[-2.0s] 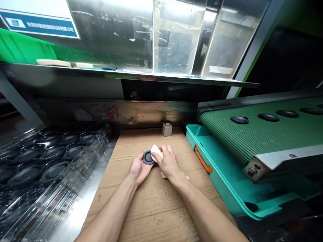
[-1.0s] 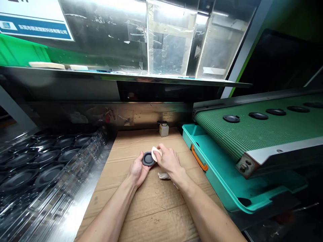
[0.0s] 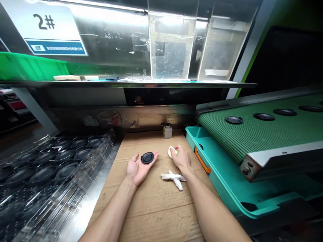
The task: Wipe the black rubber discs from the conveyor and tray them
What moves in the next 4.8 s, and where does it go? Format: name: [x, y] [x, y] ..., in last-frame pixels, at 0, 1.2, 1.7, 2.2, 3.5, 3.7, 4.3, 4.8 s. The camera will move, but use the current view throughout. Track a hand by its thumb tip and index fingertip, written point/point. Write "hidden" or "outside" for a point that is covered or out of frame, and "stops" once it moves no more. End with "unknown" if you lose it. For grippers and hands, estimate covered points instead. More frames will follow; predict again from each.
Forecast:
black rubber disc: [147, 158] [151, 158] [150, 158] [148, 156] [155, 158] [154, 158] [154, 158] [140, 151]
round white sponge pad: [172, 152] [157, 154] [175, 148] [173, 150] stops
left hand: [141, 154]/[151, 152] [149, 154]/[153, 151] [146, 153]/[152, 150] [145, 155]/[151, 152] [163, 164]/[149, 147] [163, 164]/[148, 147] [161, 162]/[152, 149] [144, 142]/[138, 147]
right hand: [173, 149]/[176, 151] [158, 156]/[159, 152] [175, 147]/[176, 146] stops

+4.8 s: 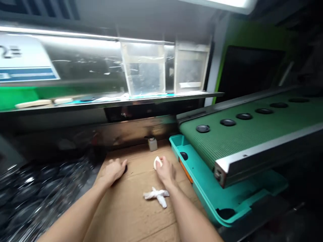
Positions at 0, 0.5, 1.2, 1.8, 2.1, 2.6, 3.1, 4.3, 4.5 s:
black rubber disc: [203, 128] [173, 148] [131, 174] [124, 182] [131, 179] [136, 178] [132, 180] [133, 179] [131, 184]
round white sponge pad: [157, 163] [155, 162] [151, 161] [129, 180] [128, 185] [130, 183] [137, 180] [136, 172] [132, 176]
left hand: [128, 159]/[122, 165] [214, 126]/[209, 121] [131, 176]/[130, 172] [121, 174]/[129, 170] [126, 175]/[133, 170] [128, 175]/[135, 171] [128, 174]/[134, 171] stops
right hand: [159, 162]/[161, 160] [163, 162]/[162, 161] [151, 159]/[152, 158] [130, 180]/[133, 169] [130, 180]/[136, 169] [133, 178]/[137, 168] [136, 177]/[136, 176] [137, 173]/[138, 170] [134, 176]/[135, 172]

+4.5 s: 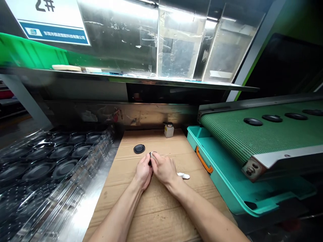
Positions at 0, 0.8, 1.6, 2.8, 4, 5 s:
black rubber disc: [150, 161] [154, 156] [152, 158] [152, 157] [161, 158] [151, 158]
round white sponge pad: [151, 155] [156, 160] [154, 160] [171, 151] [171, 151] [151, 166]
left hand: [150, 153]/[154, 152] [151, 153]/[155, 152] [151, 153]/[156, 153] [146, 152]/[156, 153] [162, 160]/[157, 159] [147, 152]/[154, 152]
right hand: [154, 155]/[153, 152] [156, 155]/[153, 155] [157, 155]/[154, 154] [173, 148]/[172, 147] [173, 148]/[172, 147] [152, 160]/[149, 160]

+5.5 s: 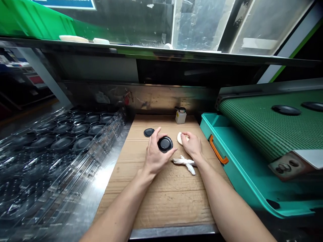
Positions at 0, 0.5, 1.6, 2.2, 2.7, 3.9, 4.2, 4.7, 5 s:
black rubber disc: [165, 144] [166, 145] [136, 167] hidden hidden [132, 166] hidden hidden hidden
black rubber disc: [286, 110] [286, 110] [286, 110] [294, 106] [229, 118] [159, 145] [158, 144] [162, 144] [161, 145]
round white sponge pad: [181, 138] [180, 138] [181, 137] hidden hidden [161, 136] [161, 136] [167, 134] [167, 139]
left hand: [175, 149]/[161, 129] [177, 151]/[161, 129] [143, 173]/[144, 161] [307, 112]/[295, 107] [237, 117]/[230, 110] [158, 138]/[163, 136] stops

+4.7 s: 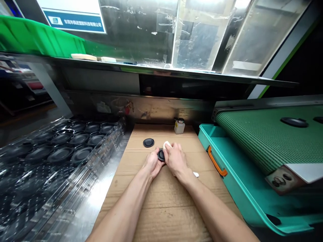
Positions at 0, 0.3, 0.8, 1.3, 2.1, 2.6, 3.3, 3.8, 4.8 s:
round white sponge pad: [167, 146] [167, 151] [166, 157] [169, 161] [161, 152] [167, 154] [164, 153] [166, 151] [180, 148]
right hand: [162, 155]/[162, 151] [164, 157]/[164, 153] [165, 160]/[165, 153] [168, 157]/[166, 158] [165, 151]/[164, 149] [167, 152]/[167, 150] [165, 151]/[164, 146] [166, 150]/[166, 146] [183, 144]/[182, 142]

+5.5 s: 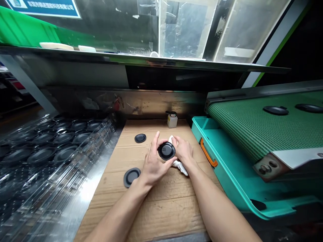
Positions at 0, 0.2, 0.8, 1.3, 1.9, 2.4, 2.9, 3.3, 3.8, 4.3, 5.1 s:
black rubber disc: [167, 151] [166, 151] [165, 152] [152, 145] [149, 146] [119, 172] [138, 139] [139, 136] [142, 136] [132, 141] [137, 142]
round white sponge pad: [171, 139] [171, 140] [171, 140] [153, 153] [165, 142] [171, 142] stops
left hand: [171, 156]/[158, 133] [173, 159]/[158, 133] [174, 159]/[158, 133] [146, 140]/[153, 140] [145, 138]/[150, 140] [125, 168]/[120, 159] [142, 135]/[138, 133] [143, 134]/[139, 133] [146, 143]/[143, 134] [127, 134]/[141, 136] [132, 137]/[144, 137]
right hand: [173, 139]/[173, 137] [173, 139]/[174, 137] [173, 139]/[173, 138] [155, 148]/[153, 148] [166, 140]/[164, 139] [174, 139]/[172, 138] stops

